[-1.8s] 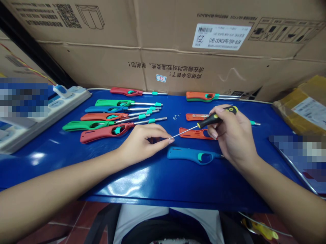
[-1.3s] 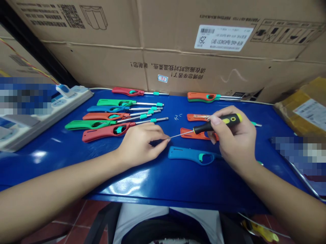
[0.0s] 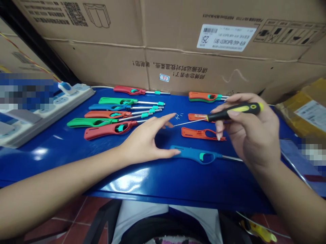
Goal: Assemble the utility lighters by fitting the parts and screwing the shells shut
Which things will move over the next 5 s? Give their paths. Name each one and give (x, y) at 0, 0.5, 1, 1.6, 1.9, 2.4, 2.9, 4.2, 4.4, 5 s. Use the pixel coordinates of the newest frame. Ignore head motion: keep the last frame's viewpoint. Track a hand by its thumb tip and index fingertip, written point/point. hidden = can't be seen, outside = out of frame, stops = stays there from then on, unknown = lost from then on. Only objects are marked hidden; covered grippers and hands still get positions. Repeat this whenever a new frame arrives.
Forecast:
black and yellow screwdriver: (222, 115) (220, 128) (218, 131) (218, 131) (218, 132) (219, 133) (219, 135) (228, 130) (226, 131) (225, 135)
tiny silver screw: (173, 127) (177, 150) stops
left hand: (178, 153)/(178, 117) (177, 161)/(182, 149) (180, 162)/(185, 148) (181, 163)/(185, 148) (181, 162)/(185, 148) (181, 162)/(185, 147) (181, 162)/(186, 147) (180, 151)/(181, 152) stops
right hand: (223, 111)/(231, 103) (215, 119)/(222, 112) (210, 125)/(214, 117) (208, 130)/(214, 119) (208, 131)/(215, 119) (207, 135)/(215, 121) (207, 136)/(215, 124) (223, 124)/(230, 117) (221, 125)/(229, 117) (217, 131)/(226, 122)

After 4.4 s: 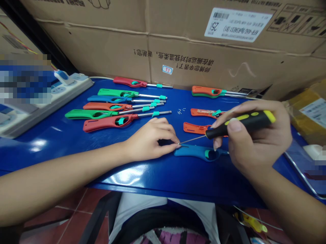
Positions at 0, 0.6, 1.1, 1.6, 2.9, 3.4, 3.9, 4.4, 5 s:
black and yellow screwdriver: (231, 127) (230, 132) (231, 125) (223, 110) (222, 123) (222, 125) (223, 128) (224, 129) (221, 127)
tiny silver screw: (180, 144) (179, 144) (182, 143) (187, 128) (180, 135) stops
left hand: (180, 146)/(180, 147) (179, 146)/(178, 148) (182, 146)/(182, 147) (183, 154)/(187, 138) (180, 157)/(184, 146) stops
right hand: (226, 121)/(236, 113) (221, 127)/(232, 118) (219, 126)/(230, 115) (210, 115)/(220, 96) (212, 128)/(227, 108) (212, 131)/(228, 107) (210, 136)/(223, 110) (212, 136)/(224, 112) (206, 134)/(219, 113)

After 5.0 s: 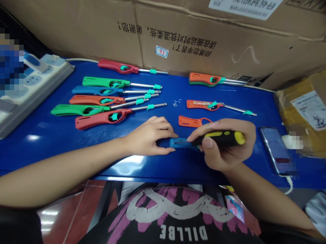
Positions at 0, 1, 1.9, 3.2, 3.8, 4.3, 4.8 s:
black and yellow screwdriver: (211, 139) (211, 140) (201, 135) (202, 132) (195, 140) (189, 128) (195, 132)
right hand: (198, 140)/(210, 128) (195, 137)/(209, 130) (193, 140)/(197, 121) (204, 140)/(209, 103) (189, 147)/(181, 120) (194, 135)/(179, 105) (196, 136)/(190, 120)

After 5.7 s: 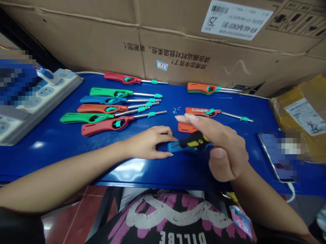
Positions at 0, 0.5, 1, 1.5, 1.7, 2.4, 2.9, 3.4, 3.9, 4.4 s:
black and yellow screwdriver: (193, 141) (191, 142) (193, 142) (195, 145) (192, 141) (193, 138) (189, 133) (186, 144) (187, 148) (191, 140)
right hand: (209, 155)/(184, 125) (191, 150)/(179, 130) (185, 149)/(180, 132) (201, 150)/(188, 140) (193, 146)/(181, 133) (203, 142)/(184, 120) (197, 137)/(183, 119) (188, 151)/(178, 138) (185, 158)/(177, 143) (193, 149)/(179, 129)

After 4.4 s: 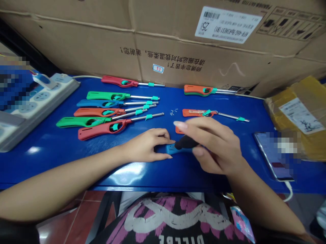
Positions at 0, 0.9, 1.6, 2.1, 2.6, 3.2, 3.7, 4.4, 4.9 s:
right hand: (189, 151)/(173, 131) (190, 149)/(173, 135) (194, 149)/(176, 131) (188, 147)/(174, 124) (181, 149)/(176, 134) (192, 145)/(176, 130) (186, 152)/(171, 140) (185, 150)/(173, 135) (178, 152)/(180, 138)

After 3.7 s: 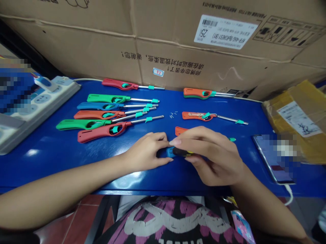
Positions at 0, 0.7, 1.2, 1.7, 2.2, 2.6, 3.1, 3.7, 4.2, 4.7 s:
black and yellow screwdriver: (181, 151) (183, 145) (186, 147) (200, 127) (186, 140) (182, 132) stops
blue utility lighter: (192, 151) (191, 151) (192, 151) (182, 151) (181, 152) (177, 141) (178, 121) (175, 136) (177, 136) (179, 131)
left hand: (173, 158)/(175, 148) (172, 158)/(174, 149) (172, 159)/(174, 149) (162, 158)/(162, 145) (169, 156)/(169, 146) (162, 143)/(165, 136) (155, 121)/(155, 122) (168, 143)/(163, 146) (166, 143)/(170, 138) (165, 134)/(165, 129)
right hand: (186, 156)/(171, 144) (185, 153)/(173, 139) (178, 155)/(180, 141) (198, 130)/(205, 120) (190, 143)/(189, 140) (202, 128)/(199, 130) (219, 125)/(216, 121) (192, 139)/(188, 137) (192, 139)/(185, 137) (193, 132)/(188, 129)

